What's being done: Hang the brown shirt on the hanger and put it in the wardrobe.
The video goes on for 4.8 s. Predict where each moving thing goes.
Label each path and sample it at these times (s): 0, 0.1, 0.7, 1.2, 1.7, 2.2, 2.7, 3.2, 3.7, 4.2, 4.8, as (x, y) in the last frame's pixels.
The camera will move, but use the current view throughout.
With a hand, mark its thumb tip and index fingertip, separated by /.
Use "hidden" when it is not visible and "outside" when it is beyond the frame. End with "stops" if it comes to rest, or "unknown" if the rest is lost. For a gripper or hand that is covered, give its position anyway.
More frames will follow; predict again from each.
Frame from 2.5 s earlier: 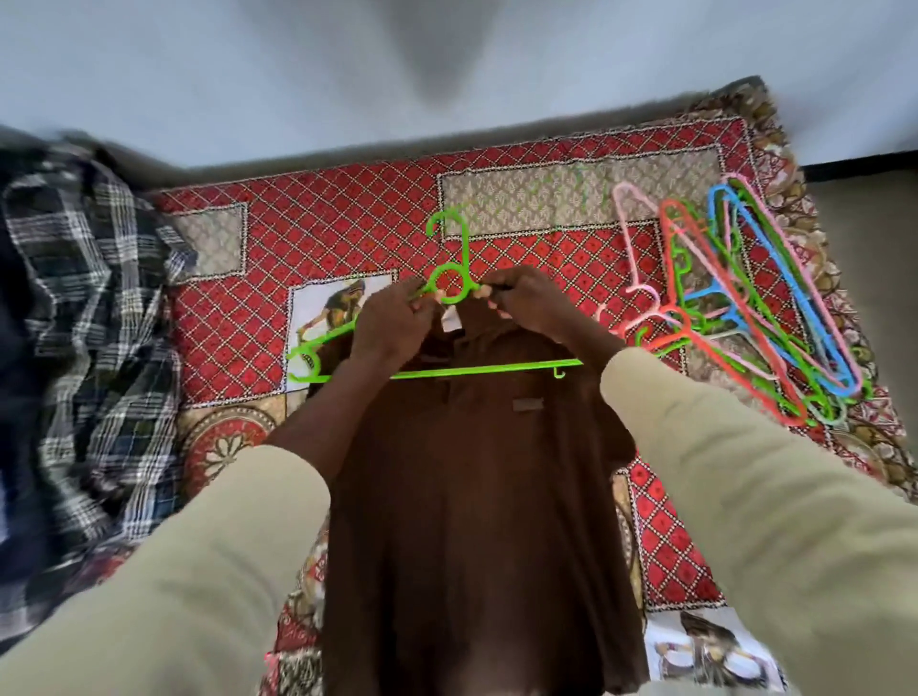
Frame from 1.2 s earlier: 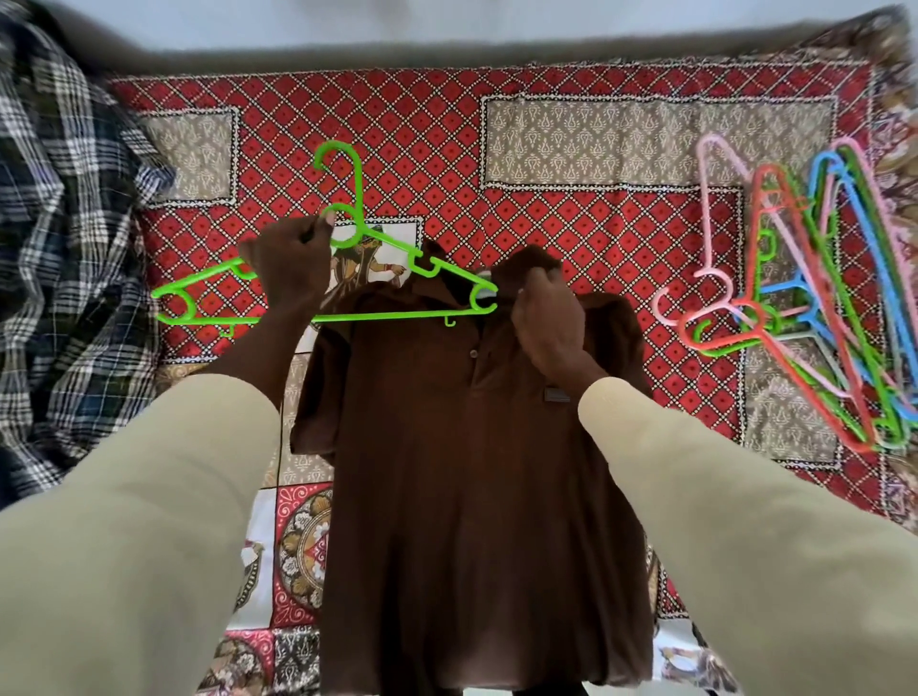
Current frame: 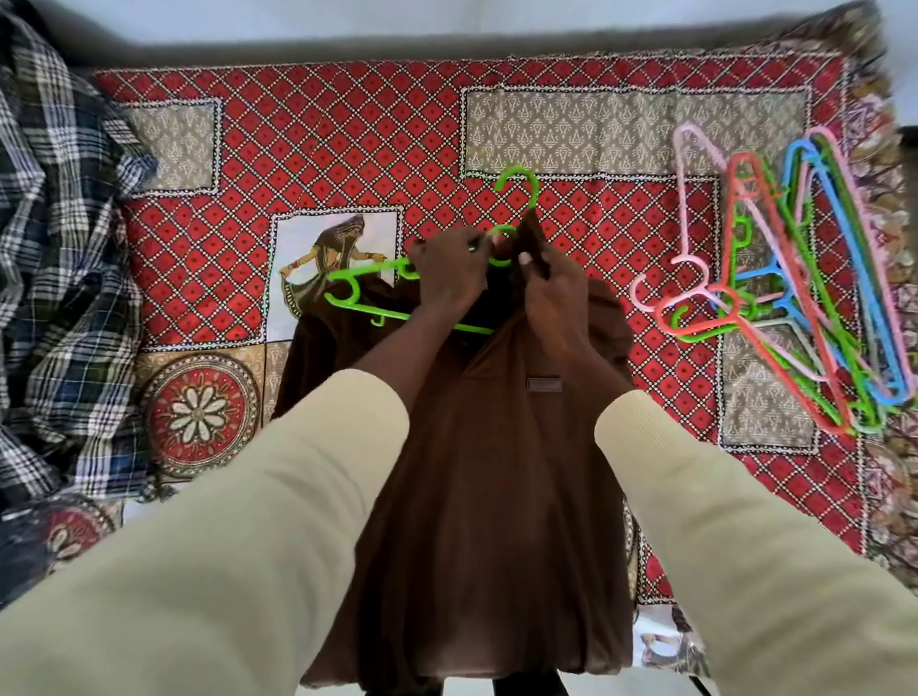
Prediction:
green plastic hanger: (502, 261) (524, 272) (535, 269) (547, 269) (523, 284) (485, 273) (480, 256) stops
brown polo shirt: (480, 466) (487, 465) (473, 455) (472, 459) (464, 459) (468, 462) (457, 457) stops
left hand: (491, 231)/(485, 251) (508, 254)/(502, 254) (416, 218)/(382, 238) (353, 256)/(376, 260) (328, 240)/(336, 245) (400, 258)/(412, 258) (431, 329)/(441, 330) (443, 346)/(452, 349) (454, 337)/(459, 342) (457, 343)/(462, 345) (461, 342)/(453, 353)
right hand: (526, 261)/(521, 247) (545, 271)/(569, 249) (532, 230)/(553, 232) (550, 235)/(568, 234) (523, 255)/(535, 248) (498, 258)/(532, 247) (461, 334)/(463, 341) (469, 354)/(464, 355) (472, 354)/(464, 344) (480, 350)/(470, 350) (469, 349)/(462, 358)

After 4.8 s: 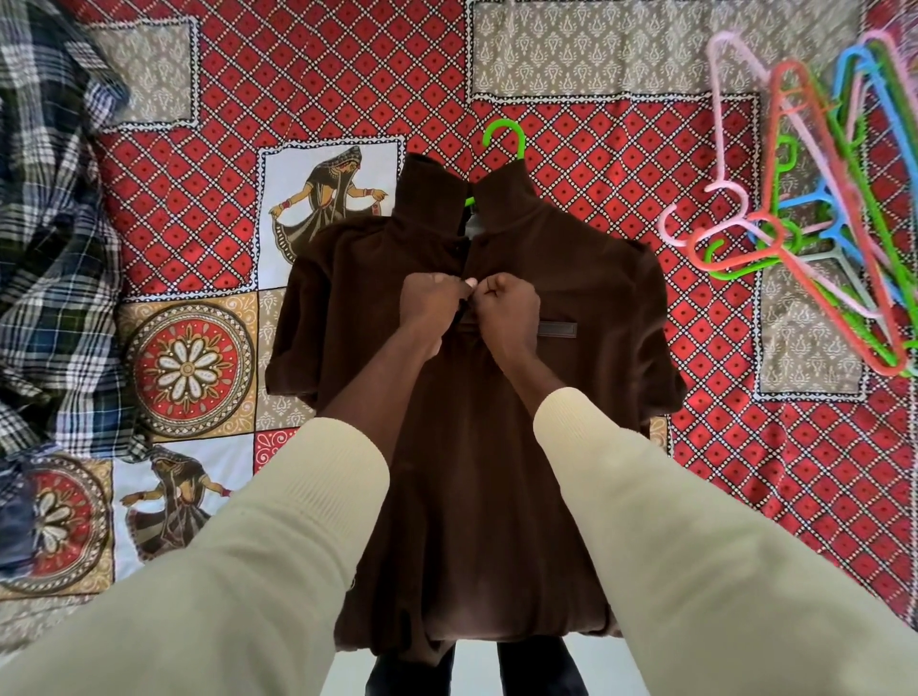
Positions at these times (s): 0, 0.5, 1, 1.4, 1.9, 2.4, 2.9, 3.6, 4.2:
left hand: (472, 284)/(463, 298) (459, 279)/(467, 291) (439, 248)/(453, 246) (463, 252)/(461, 252) (468, 244)/(470, 254) (471, 244)/(472, 249) (470, 239)/(472, 244) (472, 243)/(467, 245) (444, 182)/(427, 208)
right hand: (480, 292)/(473, 301) (486, 298)/(471, 295) (476, 258)/(492, 250) (495, 250)/(496, 242) (485, 253)/(480, 239) (487, 248)/(480, 246) (485, 251)/(480, 255) (483, 247)/(478, 259) (499, 214)/(502, 215)

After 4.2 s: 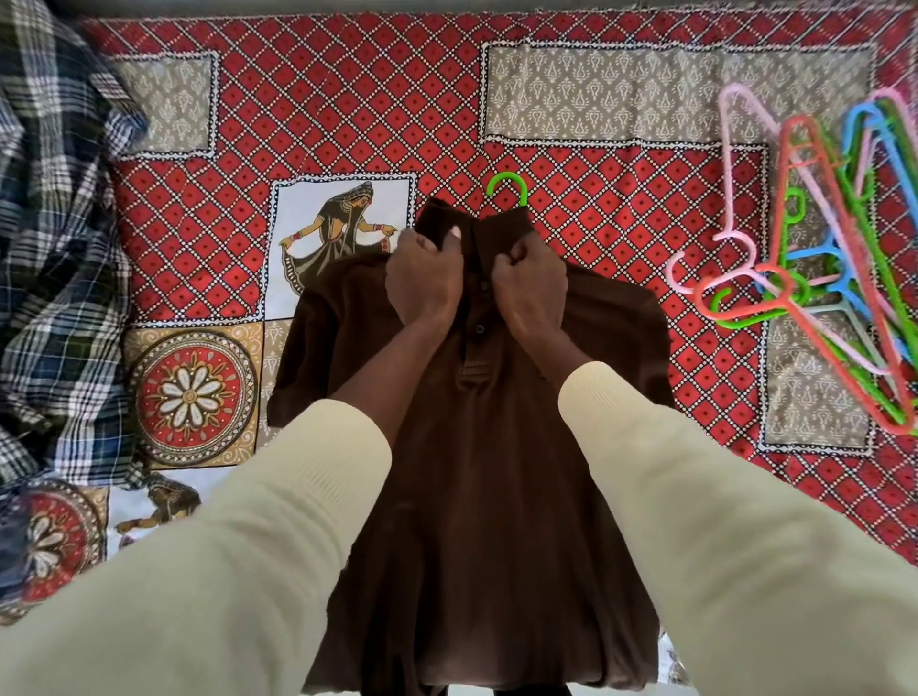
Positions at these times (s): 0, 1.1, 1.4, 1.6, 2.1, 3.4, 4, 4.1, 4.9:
brown polo shirt: (478, 452) (484, 458) (481, 456) (479, 456) (480, 455) (480, 472) (485, 470) (486, 473) (484, 466)
left hand: (454, 224)/(436, 248) (421, 224)/(419, 228) (450, 231)/(453, 220) (429, 223)/(441, 217) (407, 232)/(418, 228) (431, 275)/(423, 272) (400, 278)/(415, 262) (392, 264)/(412, 259) (392, 238)/(401, 240)
right hand: (507, 256)/(511, 256) (524, 202)/(554, 224) (511, 223)/(554, 215) (544, 220)/(538, 211) (551, 233)/(551, 226) (568, 268)/(591, 250) (556, 266)/(553, 276) (568, 272)/(556, 282) (570, 274)/(563, 258)

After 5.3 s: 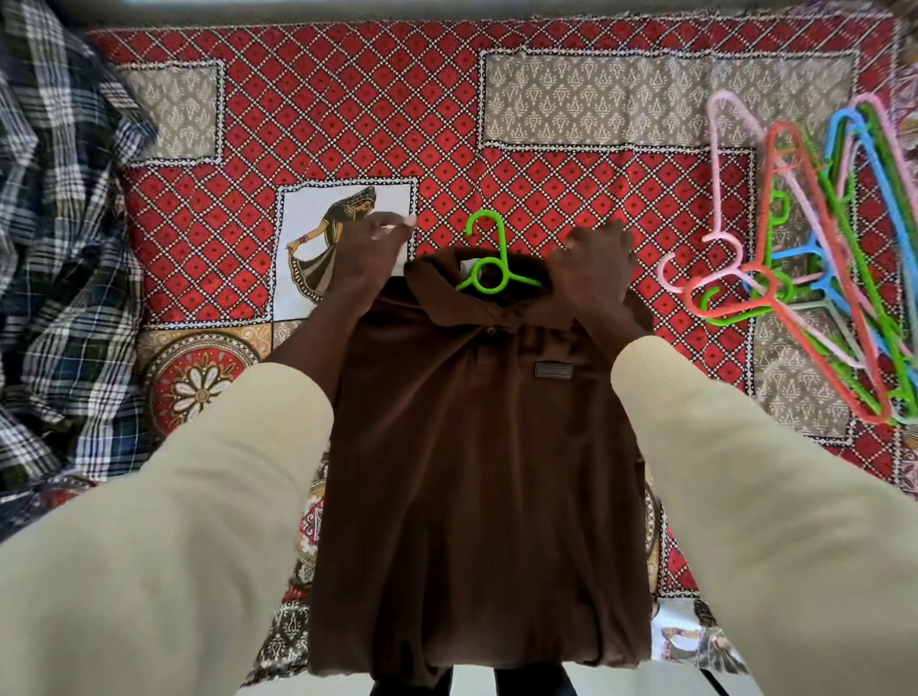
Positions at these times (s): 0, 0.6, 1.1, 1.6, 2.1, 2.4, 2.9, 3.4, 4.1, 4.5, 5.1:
green plastic hanger: (489, 284) (489, 284) (489, 284) (489, 284) (489, 284) (489, 284) (441, 227) (470, 167) hidden hidden hidden
brown polo shirt: (483, 462) (483, 447) (485, 448) (485, 452) (482, 449) (486, 453) (485, 451) (470, 567) hidden hidden hidden
left hand: (412, 215)/(405, 224) (424, 232)/(407, 225) (442, 251)/(425, 225) (428, 218)/(401, 240) (418, 248)/(400, 260) (434, 220)/(425, 210) (435, 155)/(430, 150) outside unknown
right hand: (557, 251)/(571, 251) (553, 238)/(577, 247) (551, 252)/(550, 246) (537, 240)/(567, 242) (541, 259)/(562, 270) (538, 219)/(545, 223) (545, 264)/(548, 251) (639, 258)/(637, 237) unknown

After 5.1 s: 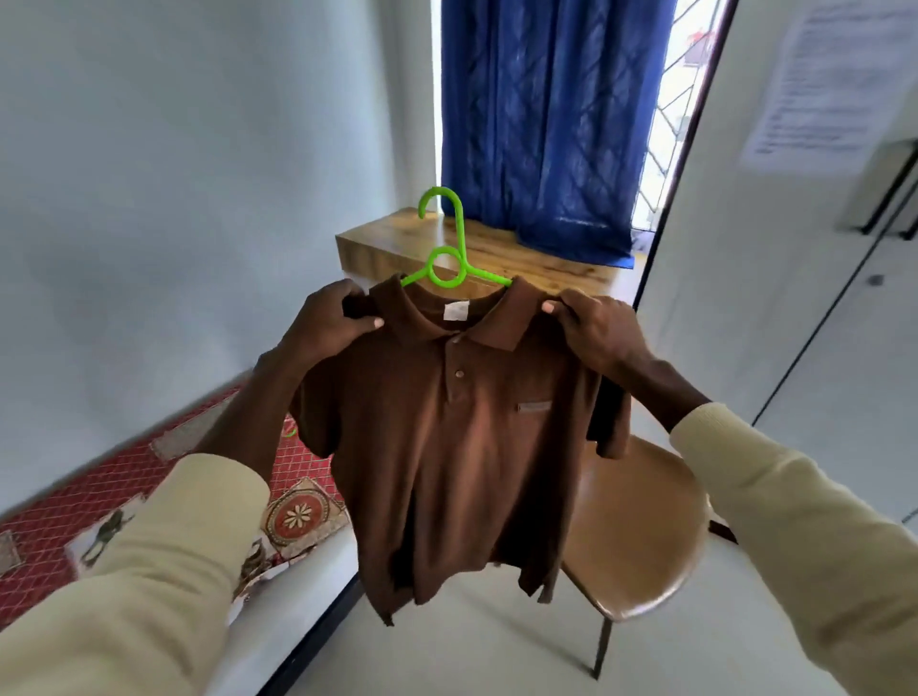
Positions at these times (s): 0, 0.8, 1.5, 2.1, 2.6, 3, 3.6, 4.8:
green plastic hanger: (448, 277) outside outside outside outside outside outside (915, 177)
brown polo shirt: (459, 438) (867, 388) outside (906, 335) outside outside outside (888, 332)
wardrobe door with paper notice: (782, 230) (782, 230) (782, 230) (782, 193) (798, 195) (813, 207) (737, 235) (793, 164)
left hand: (385, 323)/(366, 308) (784, 249)/(774, 226) outside outside outside (917, 174)/(913, 185) (795, 150)/(767, 181) (870, 202)/(838, 198)
right hand: (549, 302)/(566, 312) outside outside outside outside outside outside outside

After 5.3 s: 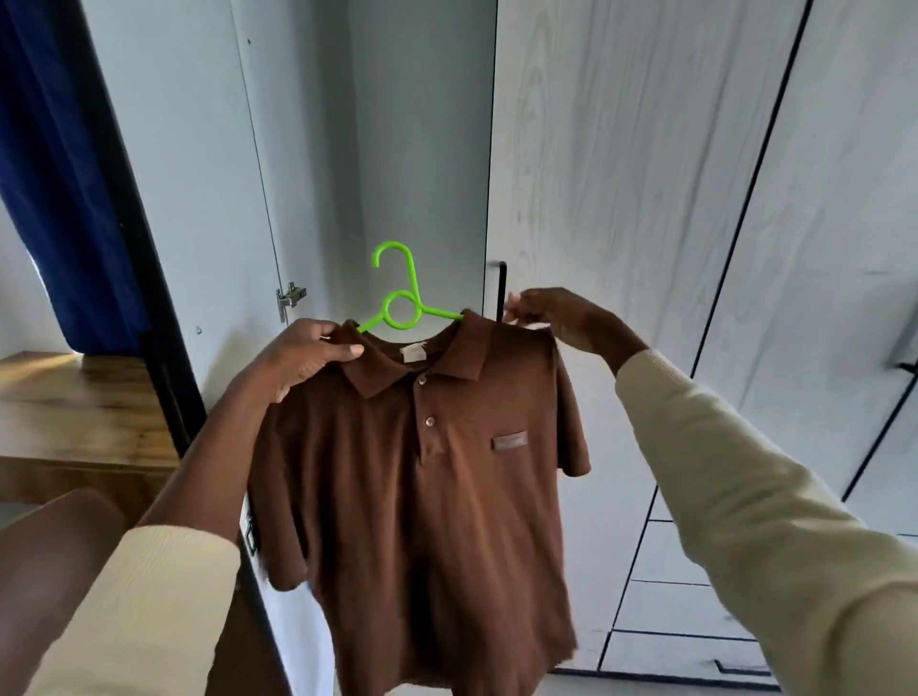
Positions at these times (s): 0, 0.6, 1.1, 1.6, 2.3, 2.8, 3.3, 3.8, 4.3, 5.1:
green plastic hanger: (402, 317) (370, 329) (494, 370) (664, 406) (603, 206) outside outside outside outside hidden
brown polo shirt: (430, 502) (342, 476) (458, 530) outside (596, 430) (556, 191) (620, 94) (660, 59) (660, 73) (672, 63)
wardrobe door with lock: (610, 287) (598, 308) (662, 385) (805, 411) outside stops
left hand: (362, 352)/(359, 350) (333, 348)/(319, 347) (448, 405)/(428, 399) (607, 432)/(584, 432) (547, 233)/(539, 221) (528, 6)/outside outside outside outside (546, 189)/(540, 166)
right hand: (507, 299)/(511, 317) (504, 279)/(497, 298) (600, 343)/(643, 337) outside (716, 247)/(718, 256) outside outside outside outside (585, 181)/(585, 169)

